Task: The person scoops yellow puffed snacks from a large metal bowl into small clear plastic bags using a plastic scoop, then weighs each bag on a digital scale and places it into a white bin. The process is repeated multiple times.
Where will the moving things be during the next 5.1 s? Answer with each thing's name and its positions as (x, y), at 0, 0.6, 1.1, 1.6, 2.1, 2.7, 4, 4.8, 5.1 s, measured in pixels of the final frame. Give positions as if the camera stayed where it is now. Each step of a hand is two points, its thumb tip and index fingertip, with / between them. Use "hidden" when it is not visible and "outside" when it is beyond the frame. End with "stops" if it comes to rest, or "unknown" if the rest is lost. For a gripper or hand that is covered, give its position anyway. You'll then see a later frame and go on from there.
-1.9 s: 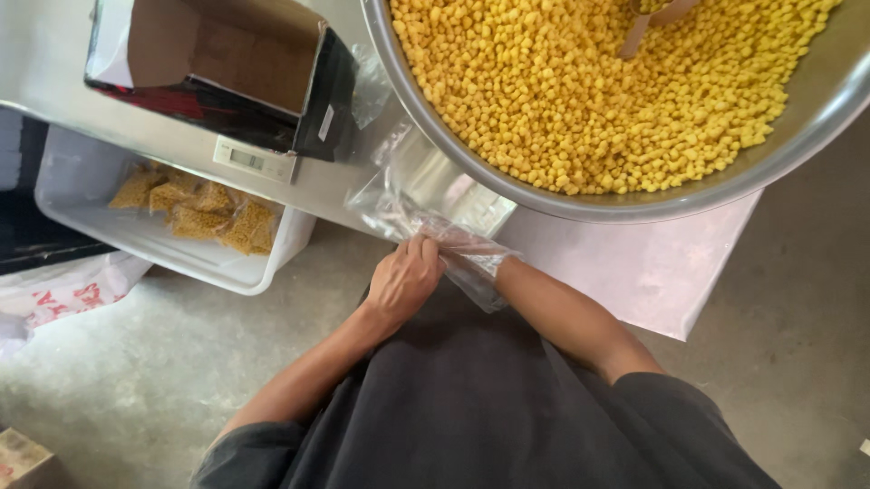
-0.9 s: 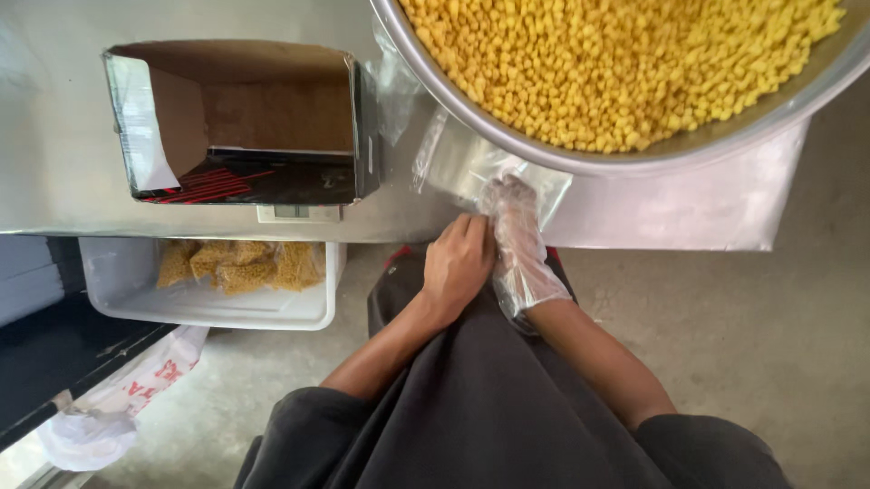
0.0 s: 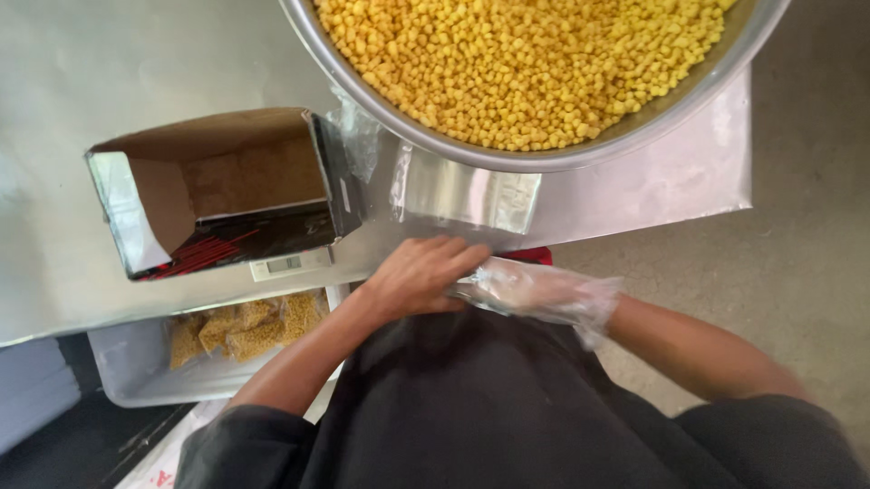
small clear plastic bag: (478, 283) (493, 269) (503, 240) (494, 234) (480, 172) outside outside outside outside
left hand: (464, 312)/(488, 251) (507, 305)/(507, 216) (531, 263)/(474, 206) (520, 249)/(459, 207) (519, 193)/(431, 121) outside outside outside outside
right hand: (476, 306)/(456, 291) (528, 280)/(503, 271) outside outside outside outside outside outside outside

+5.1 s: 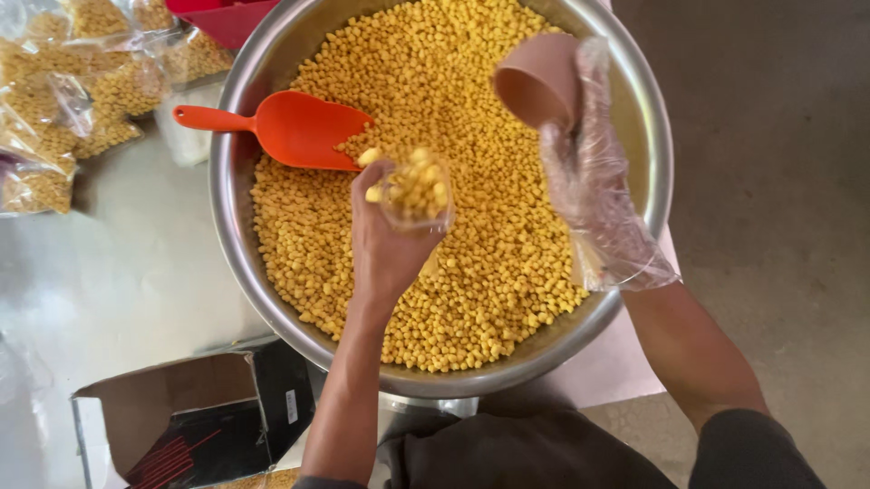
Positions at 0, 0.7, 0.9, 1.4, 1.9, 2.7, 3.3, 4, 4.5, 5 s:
small brown plastic scoop: (538, 82) (498, 175) stops
small clear plastic bag: (412, 194) (426, 224) (437, 250) (453, 309) (465, 278) (428, 259) outside (151, 425) stops
left hand: (447, 218)/(384, 162) (469, 255)/(384, 180) (461, 312)/(408, 196) (450, 273)/(465, 283) (482, 305)/(445, 251) (348, 474)/(317, 415) outside outside outside outside
right hand: (538, 125)/(580, 71) (428, 276)/(407, 214) (476, 266)/(462, 245) (477, 248)/(482, 183) (497, 274)/(490, 213) (453, 239)/(446, 218) outside/(46, 470) (154, 398)/(136, 371) (160, 390)/(147, 367) (165, 369)/(146, 361)

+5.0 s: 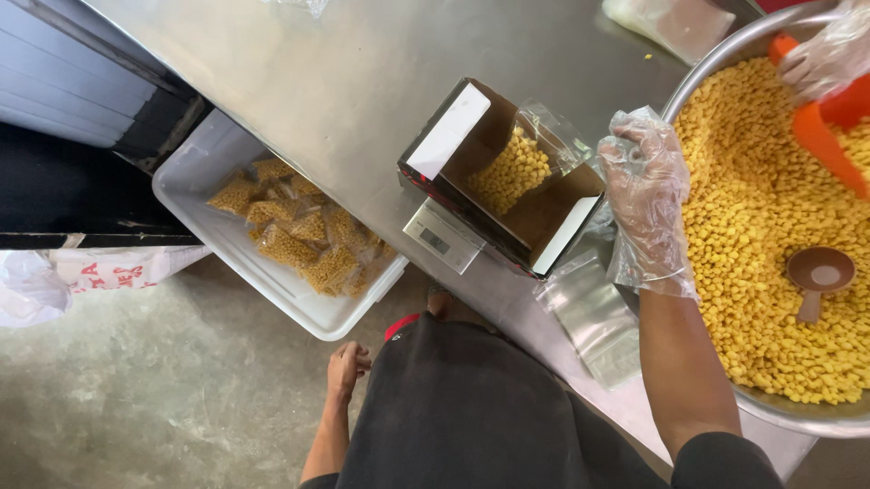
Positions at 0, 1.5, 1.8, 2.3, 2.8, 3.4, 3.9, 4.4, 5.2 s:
small clear plastic bag: (517, 166) (658, 322) (686, 324) (686, 318) (678, 315) (669, 337) (636, 375) (572, 403) (513, 369)
left hand: (362, 328)/(374, 338) (676, 271)/(674, 257) (707, 309)/(714, 288) (714, 300)/(712, 282) (692, 293)/(685, 284) (692, 313)/(684, 304) (665, 364)/(669, 344) (544, 430)/(524, 410) (482, 400)/(488, 377)
right hand: (604, 148)/(616, 129) (729, 308)/(760, 265) (715, 325)/(735, 305) (714, 309)/(716, 291) (737, 327)/(743, 314) (702, 328)/(720, 316) (686, 366)/(686, 353) (604, 412)/(602, 393) (580, 386)/(547, 364)

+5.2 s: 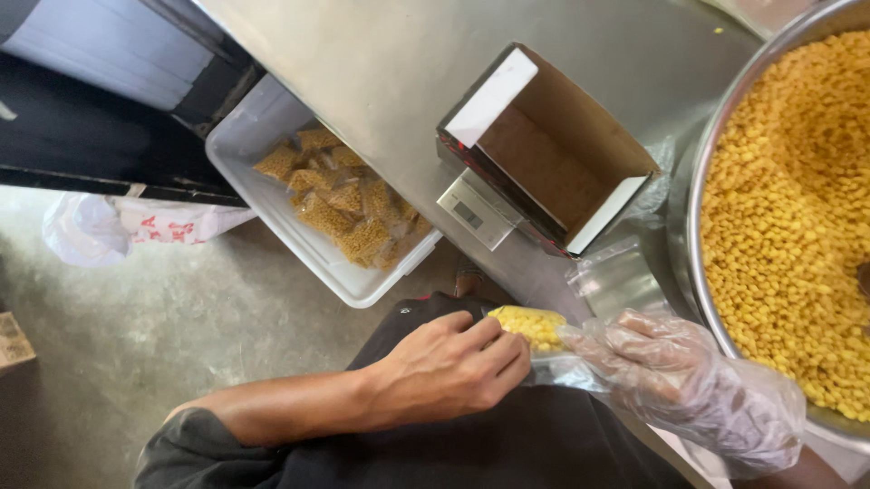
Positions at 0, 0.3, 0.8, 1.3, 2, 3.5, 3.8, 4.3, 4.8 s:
small clear plastic bag: (536, 340) (491, 315) (375, 261) hidden hidden hidden hidden hidden hidden
small clear plastic bag: hidden hidden hidden hidden hidden (656, 367) (674, 363) (675, 374) (651, 374)
left hand: (501, 367)/(509, 344) (475, 345)/(467, 332) (345, 276)/(350, 268) (563, 335)/(553, 326) (675, 364)/(651, 307) (651, 393)/(633, 380) (702, 384)/(688, 374) (678, 405)/(669, 402) (677, 406)/(668, 398)
right hand: (605, 366)/(572, 339) (551, 352)/(537, 333) (557, 324)/(562, 321) (625, 373)/(633, 375) (732, 446)/(734, 456) (675, 389)/(658, 385) (670, 383)/(665, 391) (671, 395)/(683, 397) (671, 401)/(657, 417)

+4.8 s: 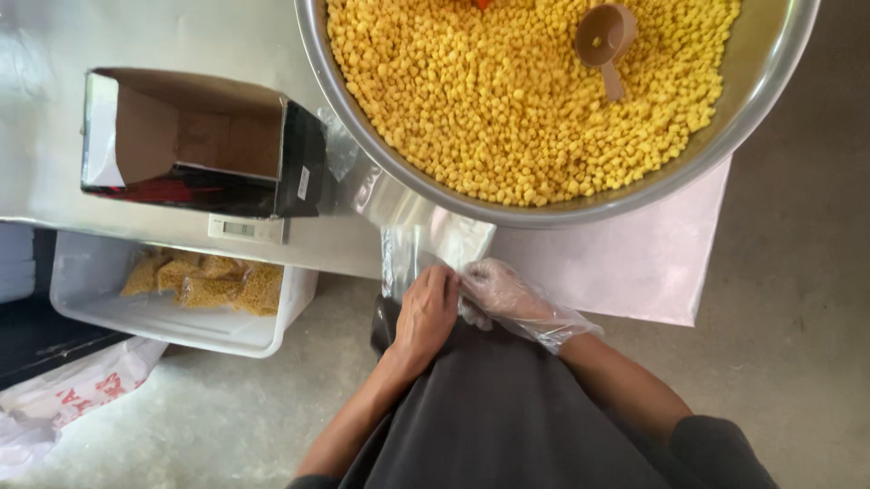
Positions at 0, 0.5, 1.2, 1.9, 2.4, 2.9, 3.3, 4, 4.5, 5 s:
small brown plastic scoop: (605, 35) (605, 35) (605, 35) (605, 35) (596, 29) outside outside outside outside (524, 124)
small clear plastic bag: (424, 261) (458, 251) (439, 255) (438, 237) (448, 253) (434, 189) (502, 32) outside outside outside
left hand: (458, 273)/(450, 272) (452, 274)/(439, 282) (491, 295)/(477, 292) (465, 296)/(486, 235) (450, 294)/(431, 205) (451, 232)/(416, 123) (518, 72)/outside (588, 11)/outside outside outside
right hand: (454, 272)/(457, 293) (468, 261)/(469, 261) (425, 244)/(396, 234) (471, 294)/(461, 278) (578, 41)/(587, 53) outside/(558, 20) (616, 17)/(612, 55) outside (617, 2)/outside (534, 152)/(546, 124)

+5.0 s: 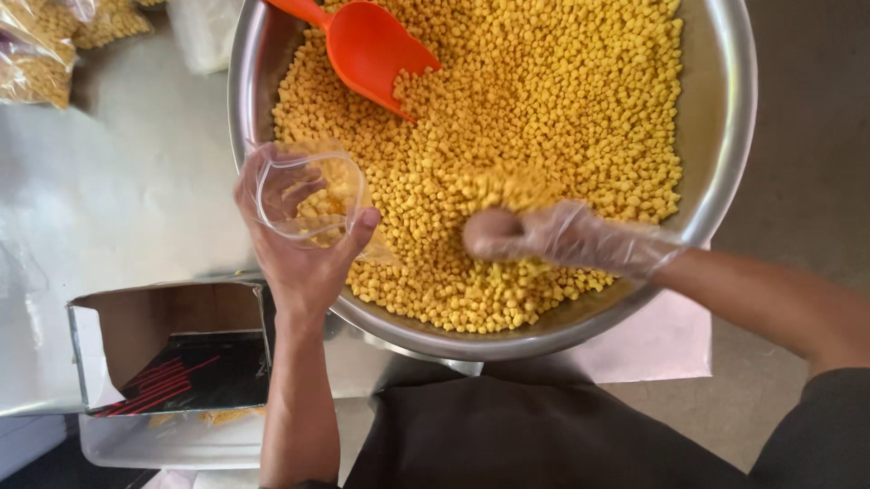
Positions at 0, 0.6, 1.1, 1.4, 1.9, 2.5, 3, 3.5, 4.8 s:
small brown plastic scoop: (492, 234) (427, 239) (597, 89) (536, 174) (548, 136) (541, 124) (538, 120) (604, 116) (220, 388)
small clear plastic bag: (313, 198) (310, 226) (363, 244) (416, 232) (482, 179) (478, 162) (475, 156) (429, 190) (95, 335)
left hand: (375, 210)/(269, 155) (376, 244)/(262, 182) (408, 270)/(309, 193) (438, 265)/(374, 178) (496, 207)/(457, 133) (498, 196)/(448, 123) (494, 190)/(444, 116) (480, 201)/(388, 140) (257, 468)/(249, 455)
right hand: (508, 266)/(513, 229) (435, 239)/(412, 230) (595, 109)/(623, 108) (528, 192)/(540, 202) (570, 180)/(589, 207) (545, 195)/(565, 203) (542, 190)/(559, 191) (623, 143)/(606, 189) (122, 308)/(109, 308)

